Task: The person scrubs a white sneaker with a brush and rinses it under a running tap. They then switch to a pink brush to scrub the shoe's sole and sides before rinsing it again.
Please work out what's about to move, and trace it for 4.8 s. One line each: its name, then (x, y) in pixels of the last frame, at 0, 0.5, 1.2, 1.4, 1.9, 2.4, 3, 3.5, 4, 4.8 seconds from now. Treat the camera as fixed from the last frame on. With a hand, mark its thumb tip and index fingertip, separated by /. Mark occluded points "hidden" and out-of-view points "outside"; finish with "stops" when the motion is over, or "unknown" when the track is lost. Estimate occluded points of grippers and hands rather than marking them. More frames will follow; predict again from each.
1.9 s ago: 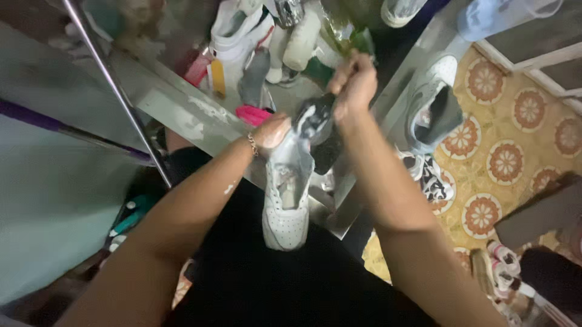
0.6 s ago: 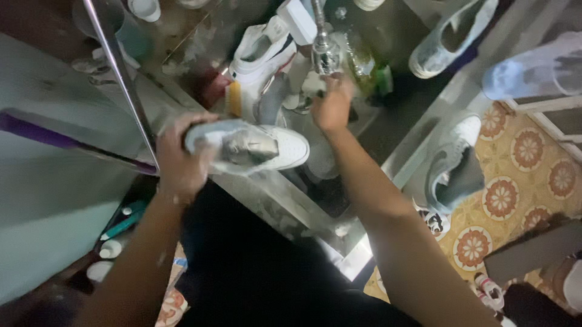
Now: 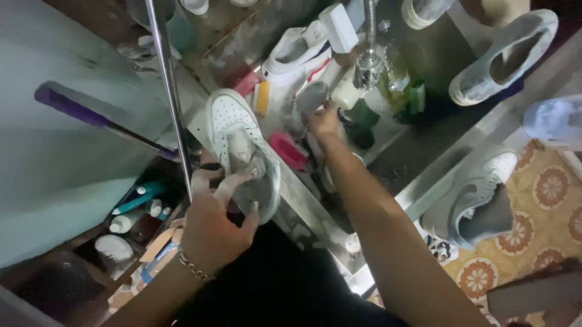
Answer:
white sneaker with grey lining: (242, 154) (277, 178) (277, 196) (274, 190) stops
grey insole: (311, 104) (352, 147) (365, 166) (366, 171) (323, 159) (302, 155) (319, 160) (355, 179) stops
pink scrubbing brush: (288, 151) (288, 151) (288, 151) (288, 151) hidden hidden (365, 190) (350, 222) (349, 226) (357, 232)
left hand: (258, 210)/(249, 175) (266, 220)/(260, 207) (268, 183)/(264, 173) (303, 220)/(314, 218) (308, 180)/(313, 157) (298, 179)/(294, 139) (317, 189)/(318, 148) (336, 205)/(341, 161) (345, 214)/(346, 164) (333, 214)/(339, 172)
right hand: (307, 113)/(321, 103) (349, 156)/(370, 133) (359, 175)/(377, 147) (362, 174)/(375, 149) (368, 121)/(368, 119) (290, 128)/(297, 113) (340, 202)/(361, 174) (328, 236)/(346, 208) (326, 240)/(340, 213) (335, 242)/(347, 216)

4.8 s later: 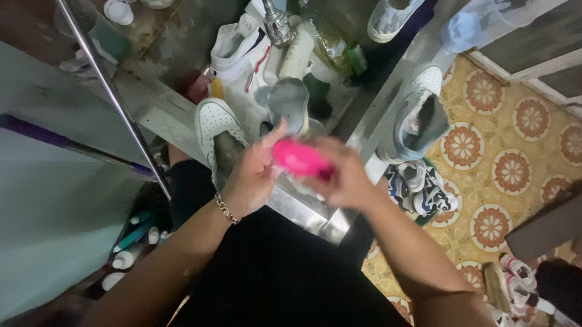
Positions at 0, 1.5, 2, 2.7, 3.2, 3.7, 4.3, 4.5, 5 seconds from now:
white sneaker with grey lining: (224, 145) (224, 145) (224, 145) (224, 145) (224, 145) (224, 145) (233, 152) (228, 158) (222, 156)
grey insole: (289, 113) (290, 130) (289, 141) (277, 151) (284, 128) (302, 105) (315, 109) (304, 115) (257, 164)
pink scrubbing brush: (302, 160) (300, 165) (296, 170) (331, 96) (315, 70) stops
left hand: (285, 159)/(281, 120) (277, 172)/(276, 132) (285, 170)/(280, 136) (276, 165)/(267, 135) (282, 172)/(285, 150) (282, 169)/(266, 141) (239, 179)/(232, 164) (215, 143)/(205, 143) (227, 137)/(219, 109)
right hand: (293, 181)/(295, 154) (294, 184)/(291, 156) (288, 189)/(286, 162) (313, 109)/(339, 75) (291, 123)/(299, 102) (309, 121)/(335, 86) (324, 136)/(329, 98) (287, 166)/(317, 110) (267, 211)/(268, 159)

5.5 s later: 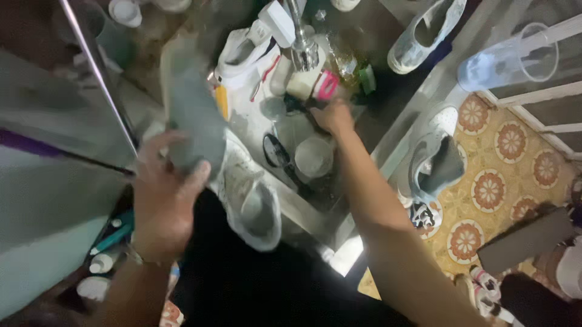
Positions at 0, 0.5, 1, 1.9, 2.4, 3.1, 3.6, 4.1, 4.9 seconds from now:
grey insole: (194, 109) (225, 116) (224, 135) (321, 138) (320, 143) (316, 144) (315, 152) (317, 160) (315, 163)
pink scrubbing brush: (326, 86) (330, 90) (318, 163) (332, 178) (331, 176) (343, 167) (346, 165) (346, 162) (341, 165)
left hand: (206, 164)/(188, 137) (238, 169)/(212, 118) (241, 174)/(229, 134) (317, 161)/(303, 123) (329, 173)/(312, 130) (333, 189)/(316, 139) (315, 168)/(328, 149) (323, 197)/(318, 150) (312, 200)/(315, 156)
right hand: (310, 109)/(333, 108) (322, 96)/(320, 98) (316, 168)/(330, 175) (318, 203)/(339, 184) (320, 202)/(337, 185) (333, 190)/(350, 176) (346, 191)/(361, 182) (346, 189)/(363, 177) (341, 198)/(357, 186)

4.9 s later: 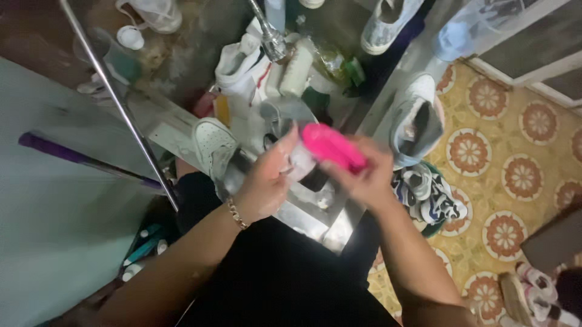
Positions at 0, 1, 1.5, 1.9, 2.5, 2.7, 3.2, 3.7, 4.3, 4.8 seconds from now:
white sneaker with grey lining: (223, 159) (223, 159) (223, 159) (232, 175) (222, 159) (225, 157) (262, 153) (320, 111) (316, 112) (321, 106)
grey insole: (293, 136) (284, 139) (281, 167) (283, 191) hidden hidden hidden hidden hidden hidden
pink scrubbing brush: (333, 148) (340, 121) (352, 85) stops
bunch of white shoelaces: (158, 11) (158, 11) (158, 11) (158, 11) (158, 11) (158, 11) (158, 11) (160, 9) outside (191, 20)
left hand: (294, 171)/(292, 131) (278, 162)/(275, 124) (273, 170)/(290, 150) (247, 185)/(235, 141) (216, 172)/(221, 166) (228, 187)/(205, 165) (248, 172)/(257, 145) outside outside unknown
right hand: (318, 164)/(332, 151) (332, 131)/(346, 123) (293, 220)/(282, 128) (302, 215)/(293, 208) (234, 180)/(239, 182) (241, 183)/(244, 183) (289, 169)/(283, 168) (321, 120)/(321, 115) (316, 117)/(315, 112) (311, 104)/(317, 100)

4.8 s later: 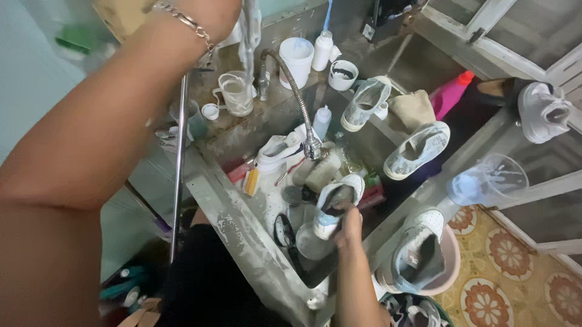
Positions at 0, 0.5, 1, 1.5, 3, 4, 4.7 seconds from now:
white sneaker with grey lining: (338, 205) (346, 204) (343, 203) (330, 200) (333, 162) (310, 181) (314, 175)
bunch of white shoelaces: (260, 112) (289, 143) (290, 202) stops
right hand: (330, 201)/(337, 199) (339, 201)/(343, 199) (343, 207)/(343, 201) (327, 219)/(335, 208) (323, 185)/(352, 159) (319, 189)/(321, 194) (317, 179)/(319, 182)

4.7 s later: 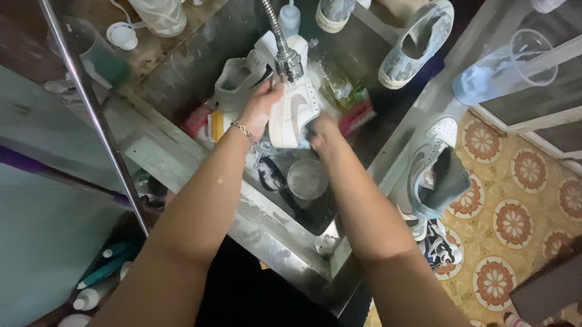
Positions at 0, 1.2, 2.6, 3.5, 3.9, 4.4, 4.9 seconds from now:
white sneaker with grey lining: (293, 104) (272, 95) (294, 102) (315, 95) (309, 100) (305, 103) (307, 119)
left hand: (288, 80)/(287, 73) (268, 65)/(266, 76) (290, 83)/(276, 86) (313, 77)/(300, 86) (307, 81)/(297, 93) (310, 97)/(290, 109) (310, 123)/(296, 121)
right hand: (296, 109)/(298, 112) (277, 87)/(286, 106) (316, 97)/(300, 114) (312, 76)/(307, 95) (304, 82)/(300, 99) (303, 83)/(289, 103) (316, 99)/(291, 121)

